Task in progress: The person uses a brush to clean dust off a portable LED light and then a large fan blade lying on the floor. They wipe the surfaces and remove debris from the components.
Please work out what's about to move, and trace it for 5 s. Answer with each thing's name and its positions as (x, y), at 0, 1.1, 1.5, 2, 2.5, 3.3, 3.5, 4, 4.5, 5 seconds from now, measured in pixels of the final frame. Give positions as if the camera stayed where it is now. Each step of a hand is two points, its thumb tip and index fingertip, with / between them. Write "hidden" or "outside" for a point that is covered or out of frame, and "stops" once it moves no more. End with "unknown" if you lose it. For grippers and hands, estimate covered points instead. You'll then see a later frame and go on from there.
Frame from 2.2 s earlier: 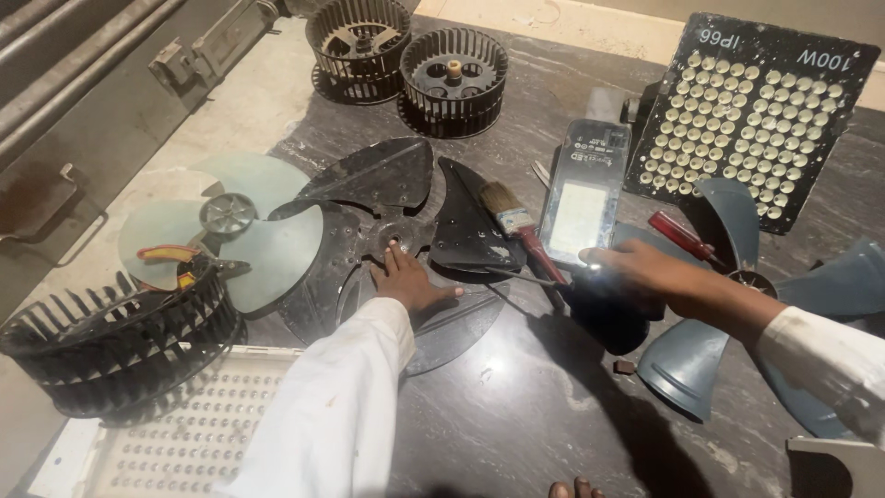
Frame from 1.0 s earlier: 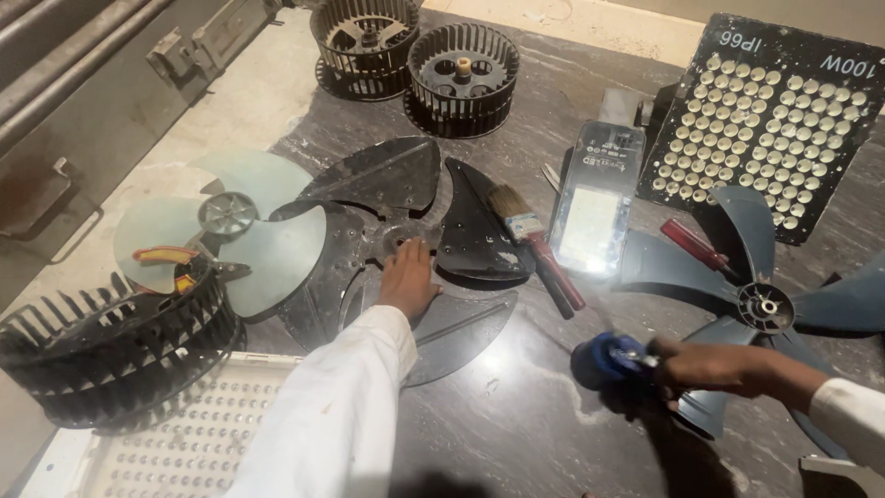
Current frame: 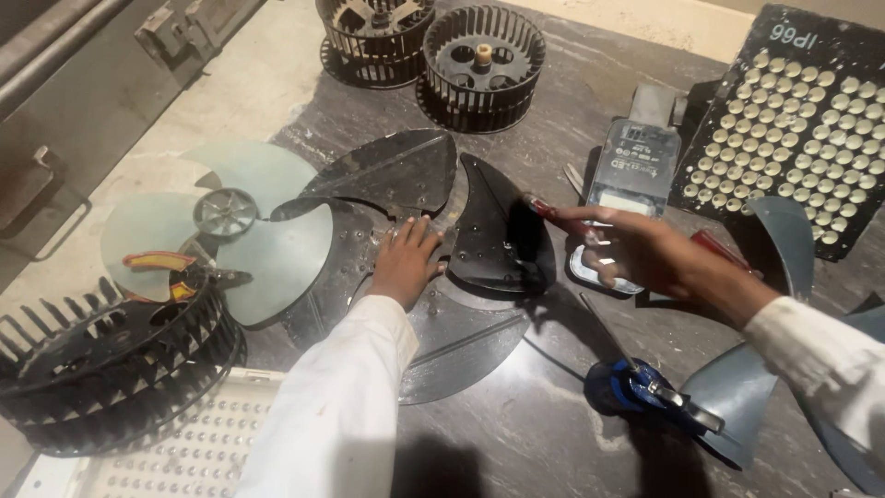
red-handled paintbrush: (536, 216) (596, 227) (603, 231) (540, 231) (566, 211) (527, 203) (513, 224) (517, 209) (517, 223) (513, 222)
large black fan blade: (408, 245) (411, 246) (412, 245) (410, 242) (410, 243) (414, 241) (414, 243) (418, 241) (431, 244) (434, 244)
left hand: (445, 267)/(441, 233) (443, 270)/(443, 228) (445, 268)/(444, 228) (444, 271)/(438, 225) (448, 268)/(440, 224) (445, 267)/(441, 222) (447, 266)/(441, 221) (449, 267)/(446, 222) (462, 267)/(462, 225) (457, 275)/(465, 227)
right hand: (592, 222)/(560, 216) (582, 221)/(573, 240) (587, 223)/(580, 241) (537, 217)/(521, 231) (559, 191)/(547, 208) (503, 197)/(500, 208) (483, 212)/(498, 225) (492, 205)/(498, 215) (496, 221)/(509, 238) (497, 223)/(510, 236)

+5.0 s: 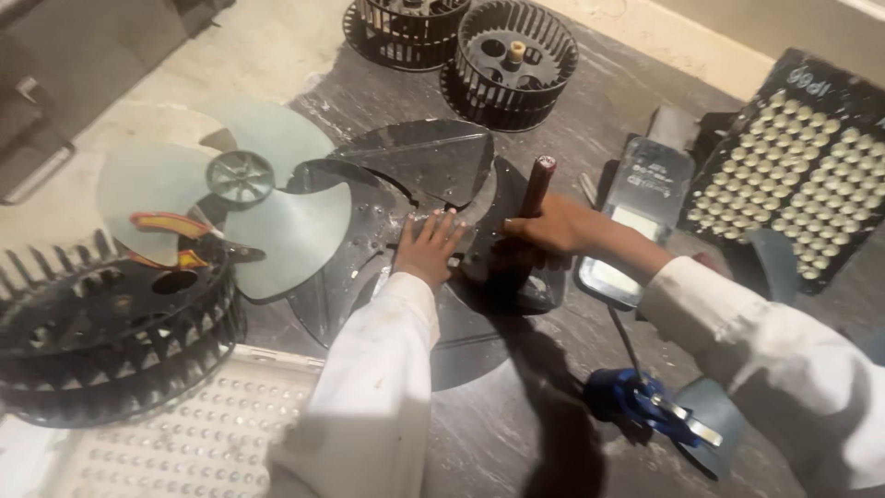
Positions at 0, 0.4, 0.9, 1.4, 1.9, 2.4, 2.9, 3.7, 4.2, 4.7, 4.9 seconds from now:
red-handled paintbrush: (527, 224) (531, 201) (557, 251) (589, 257) (586, 262) (583, 272) (571, 261) (508, 253) (541, 247) (541, 234) (510, 266)
large black fan blade: (431, 235) (422, 236) (412, 235) (407, 237) (405, 236) (407, 234) (412, 235) (410, 235) (416, 233) stops
left hand: (452, 268)/(465, 222) (450, 268)/(457, 226) (439, 264)/(448, 226) (438, 261)/(442, 225) (439, 259)/(443, 224) (435, 261)/(441, 227) (438, 264)/(444, 224) (438, 267)/(446, 228) stops
right hand: (507, 223)/(516, 236) (515, 197)/(515, 216) (543, 256)/(539, 269) (584, 266)/(571, 280) (573, 266)/(566, 282) (572, 289)/(566, 302) (567, 279)/(557, 287) (517, 270)/(499, 267) (525, 256)/(513, 262) (531, 242)/(518, 250) (494, 261)/(489, 260)

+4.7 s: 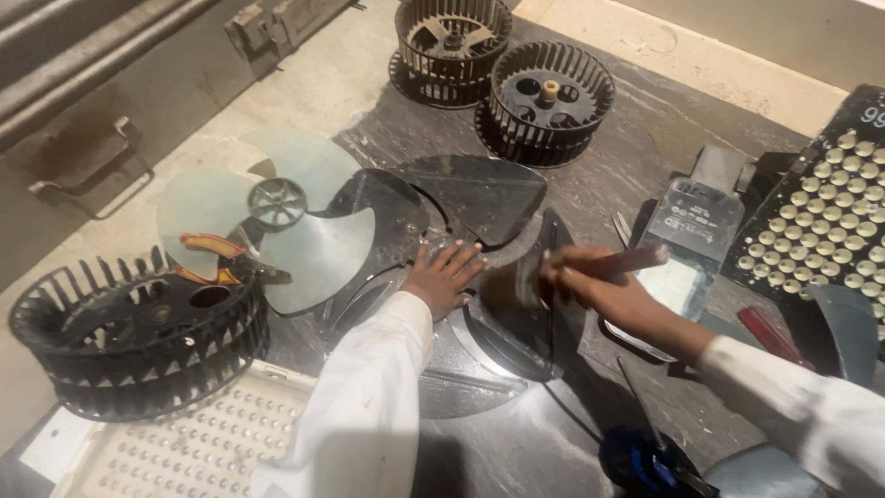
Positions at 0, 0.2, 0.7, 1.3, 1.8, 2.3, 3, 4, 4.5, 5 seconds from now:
red-handled paintbrush: (570, 273) (537, 304) (568, 294) (563, 339) (511, 260) (512, 257) (515, 222) (513, 237) (515, 249) (587, 279)
left hand: (468, 298)/(483, 261) (468, 299)/(482, 261) (466, 298)/(484, 263) (442, 303)/(462, 266) (436, 293)/(450, 262) (442, 308)/(456, 269) (445, 301)/(465, 272) (436, 298)/(461, 274) (442, 307)/(465, 272) (440, 304)/(461, 268)
right hand: (558, 281)/(545, 288) (519, 297)/(515, 296) (553, 298)/(546, 309) (559, 350)/(560, 348) (494, 254)/(493, 260) (503, 233)/(505, 251) (519, 202)/(511, 217) (508, 219)/(503, 237) (509, 230)/(508, 252) (594, 271)/(578, 247)

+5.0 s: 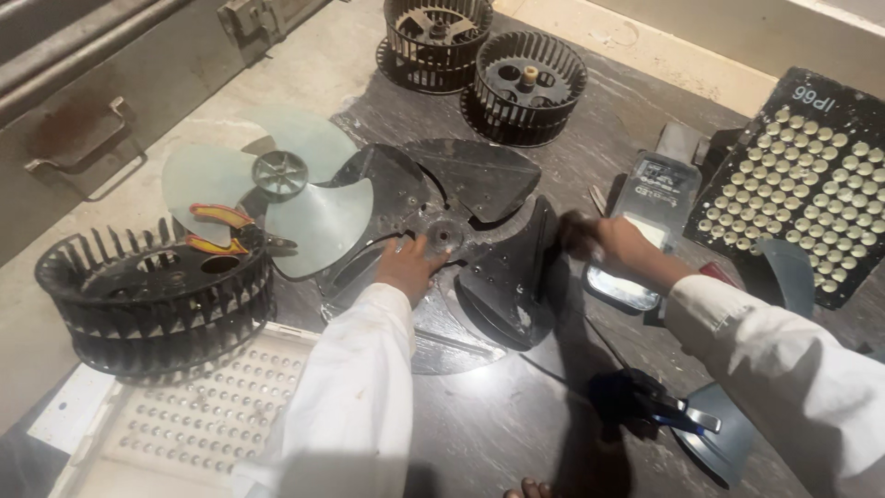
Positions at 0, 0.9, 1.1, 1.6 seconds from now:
blue oil can with long spout: (626, 396) (621, 389) (609, 380) (578, 320)
red-handled paintbrush: (570, 243) (585, 267) stops
left hand: (430, 284)/(449, 249) (422, 267)/(418, 259) (409, 260)/(404, 252) (428, 282)/(413, 248)
right hand: (574, 242)/(558, 222) (652, 399)/(656, 382) (638, 384)/(646, 375) (582, 274)/(575, 310)

